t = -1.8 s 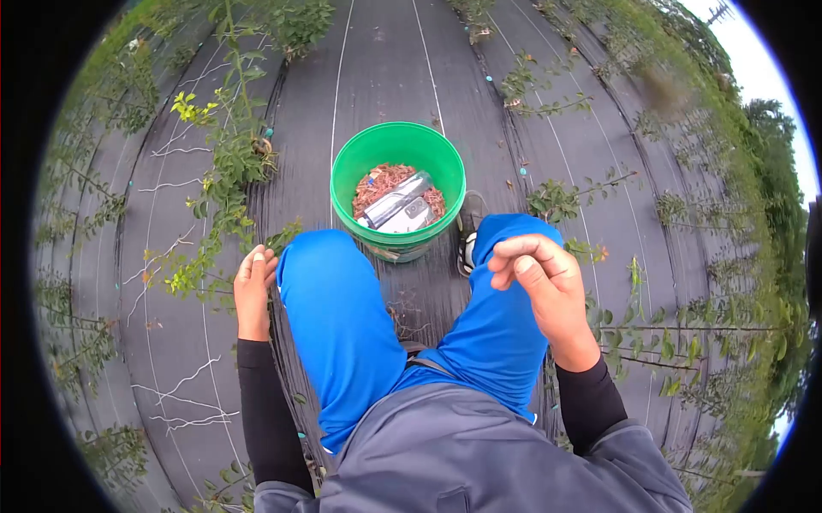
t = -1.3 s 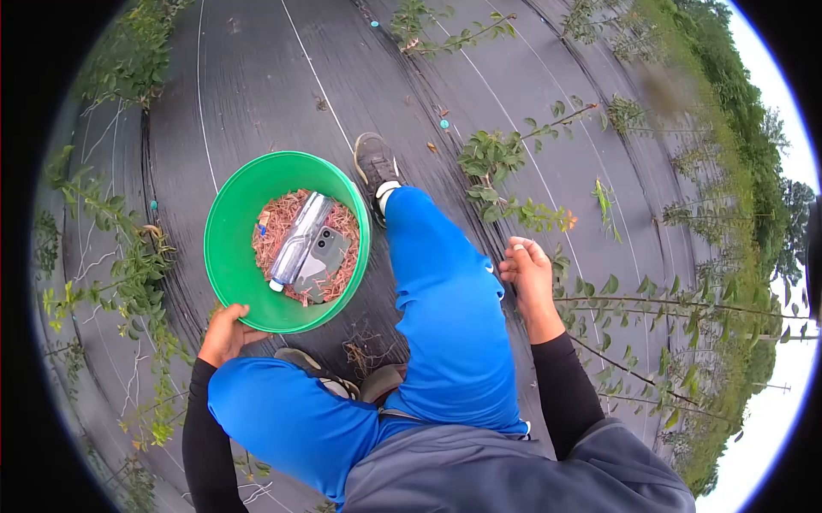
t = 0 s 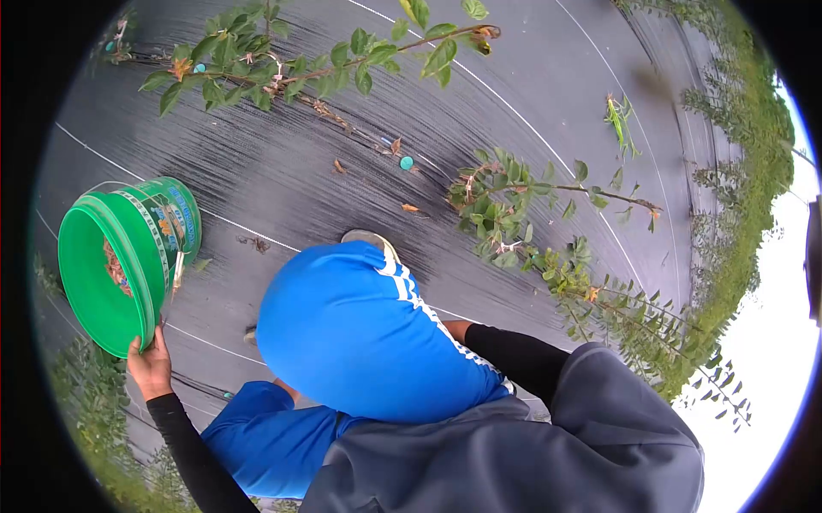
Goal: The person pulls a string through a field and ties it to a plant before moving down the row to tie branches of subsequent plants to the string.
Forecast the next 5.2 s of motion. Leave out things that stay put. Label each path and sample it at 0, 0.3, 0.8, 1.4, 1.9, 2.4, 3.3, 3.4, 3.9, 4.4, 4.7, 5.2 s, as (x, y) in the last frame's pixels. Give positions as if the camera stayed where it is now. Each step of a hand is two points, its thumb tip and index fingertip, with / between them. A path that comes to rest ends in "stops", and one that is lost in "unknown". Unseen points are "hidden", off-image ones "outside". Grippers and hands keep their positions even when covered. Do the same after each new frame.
white wire tie: (510, 246) (510, 246) (510, 246) (504, 240) (499, 239) (511, 255) (502, 242) (500, 242) (518, 263) (504, 245) (500, 242) (524, 266)
left hand: (137, 332)/(139, 316) (136, 331)/(151, 317) (195, 450)/(172, 411) (220, 485)/(182, 446) outside/(192, 484) (205, 480)/(152, 432) (183, 404)/(161, 396) (184, 401)/(162, 393) (189, 397)/(167, 387) (198, 395)/(178, 386) (206, 395)/(187, 387) (209, 390)/(191, 381)
right hand: (428, 348)/(429, 348) (447, 311)/(442, 311) (511, 249)/(499, 252) (515, 239)/(505, 243) (510, 251)/(502, 255) (506, 270)/(498, 267) (501, 240)/(491, 246) (495, 239)/(489, 245) (499, 282)/(498, 263) (497, 234)/(491, 247) (492, 230)/(489, 242) (526, 285)/(520, 269)

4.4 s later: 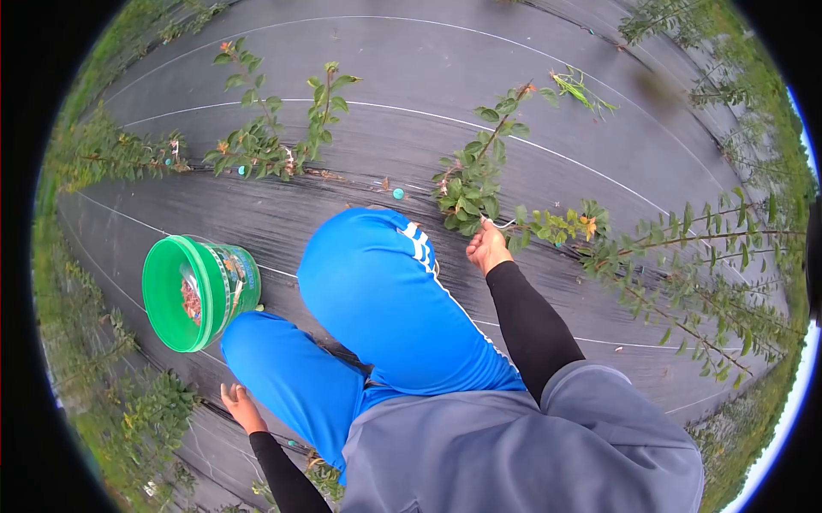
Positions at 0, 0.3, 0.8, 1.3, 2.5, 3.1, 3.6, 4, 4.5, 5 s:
left hand: (237, 389)/(224, 383) (246, 394)/(233, 389) (248, 388)/(237, 384) (258, 400)/(247, 394) (269, 394)/(269, 386) stops
right hand: (485, 219)/(481, 230) (482, 219)/(480, 228) (505, 236)/(494, 225) (489, 192)/(492, 196) (490, 208)/(490, 211) (482, 205)/(487, 205) (479, 204)/(487, 204) (479, 203)/(484, 206) (487, 197)/(485, 207) (478, 204)/(489, 210)

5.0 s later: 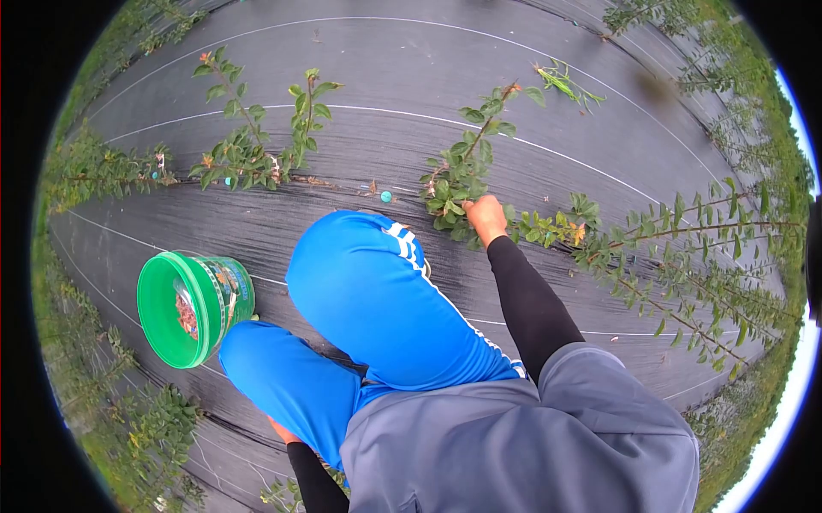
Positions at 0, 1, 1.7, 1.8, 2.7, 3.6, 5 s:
green plastic bucket: (194, 307) (194, 307) (191, 305) (191, 302) (195, 301) (203, 316) (199, 332)
left hand: (273, 407)/(273, 397) (278, 406)/(265, 405) (291, 442)/(280, 443) (295, 448)/(285, 449) (171, 318)/(159, 308) (187, 313)/(184, 315) (186, 325)/(185, 322)
right hand: (465, 204)/(477, 209) (491, 188)/(486, 180) (125, 345)/(119, 314) (132, 335)/(126, 309) (487, 225)/(480, 225) (460, 171)/(466, 177) (488, 162)/(491, 170)

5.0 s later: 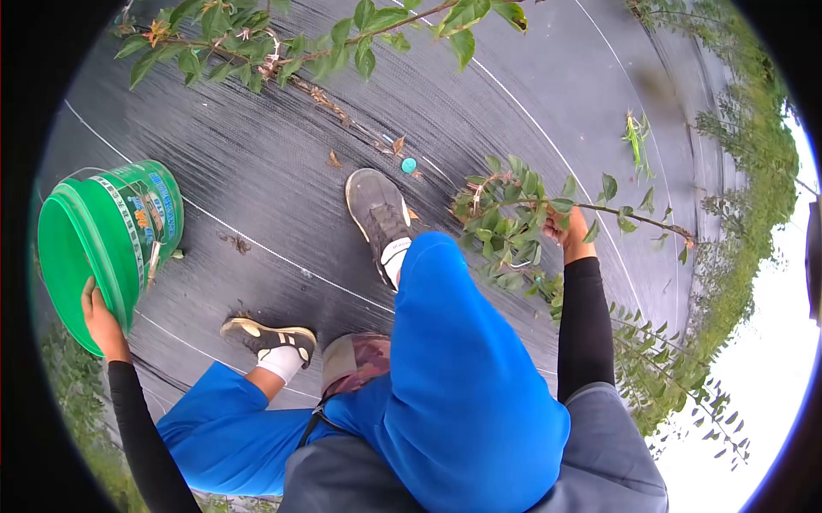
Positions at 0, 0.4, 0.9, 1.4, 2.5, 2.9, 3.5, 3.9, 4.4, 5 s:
right hand: (546, 197)/(541, 205) (562, 173)/(554, 169) (534, 186)/(526, 181) (532, 177)/(527, 177) (570, 145)/(555, 138) (514, 180)/(506, 170) (566, 171)/(557, 165) (578, 254)/(565, 272) (435, 173)/(441, 163) (453, 201)/(475, 193)

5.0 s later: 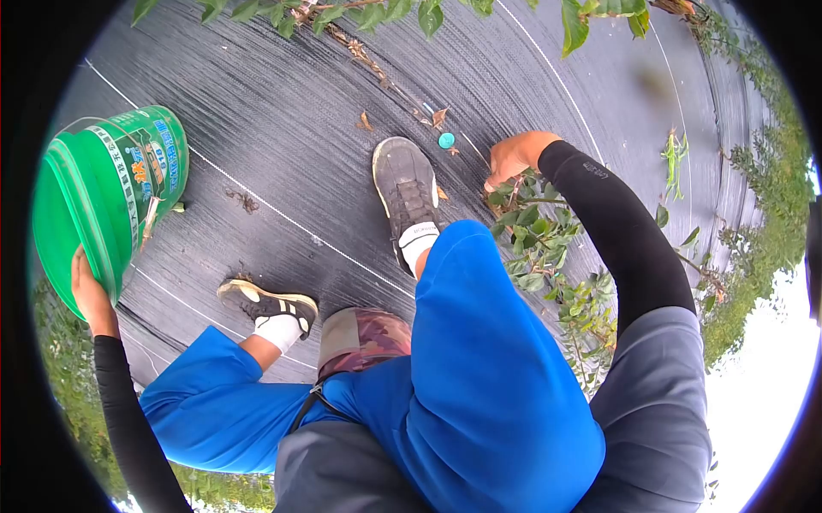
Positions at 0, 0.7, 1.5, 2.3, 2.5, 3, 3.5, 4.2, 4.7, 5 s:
green plastic bucket: (107, 201) (109, 200) (106, 202) (106, 199) (85, 217) (83, 212) (98, 195) (93, 205) (97, 199) (100, 197)
white wire tie: (539, 269) (539, 269) (539, 269) (539, 269) (539, 269) (539, 269) (539, 269) (539, 269) (537, 271) (526, 255)
small pink clip: hidden hidden (554, 193) (432, 169) hidden hidden hidden hidden hidden hidden
right hand: (490, 188)/(513, 184) (502, 184)/(508, 179) (577, 173)/(539, 176) (453, 119)/(444, 158) unknown

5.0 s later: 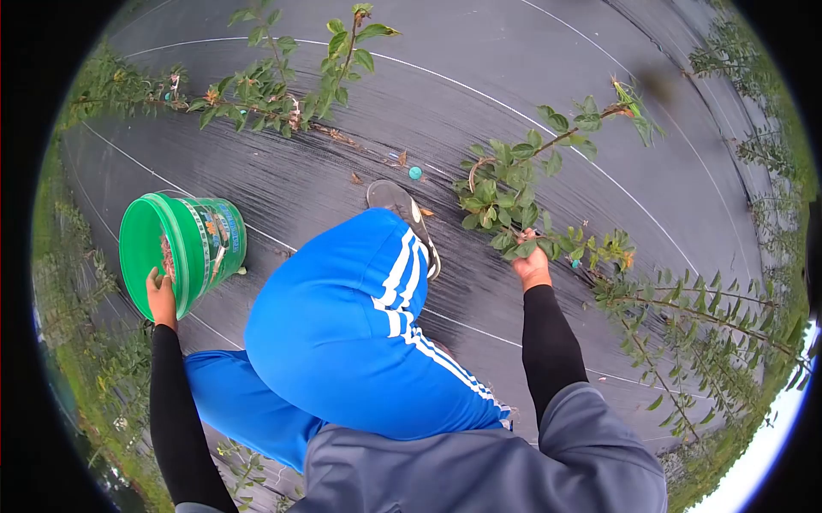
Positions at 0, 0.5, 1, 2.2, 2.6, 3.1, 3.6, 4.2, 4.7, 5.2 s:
green plastic bucket: (180, 254) (182, 253) (182, 254) (160, 262) (160, 262) (160, 262) (160, 262) (160, 262) (160, 262) (160, 255)
white wire tie: (520, 237) (534, 247) (545, 292) (492, 319) (143, 337) (181, 488) (196, 512) (187, 512) hidden hidden
left hand: (164, 276)/(154, 267) (164, 261)/(158, 257) (145, 265)/(139, 259) (126, 317)/(114, 288) (95, 350)/(105, 310) (159, 449)/(152, 446) (252, 479)/(250, 456) (293, 484)/(292, 466) (234, 423)/(238, 410) (145, 308)/(158, 301)
right hand: (530, 229)/(526, 229) (554, 246)/(549, 245) (565, 343)/(561, 340) (523, 455)/(524, 453) (387, 435)/(384, 433) (248, 424)/(260, 409) (168, 442)/(175, 427) (160, 472)/(135, 453) (281, 238)/(279, 210) (209, 221)/(214, 213)

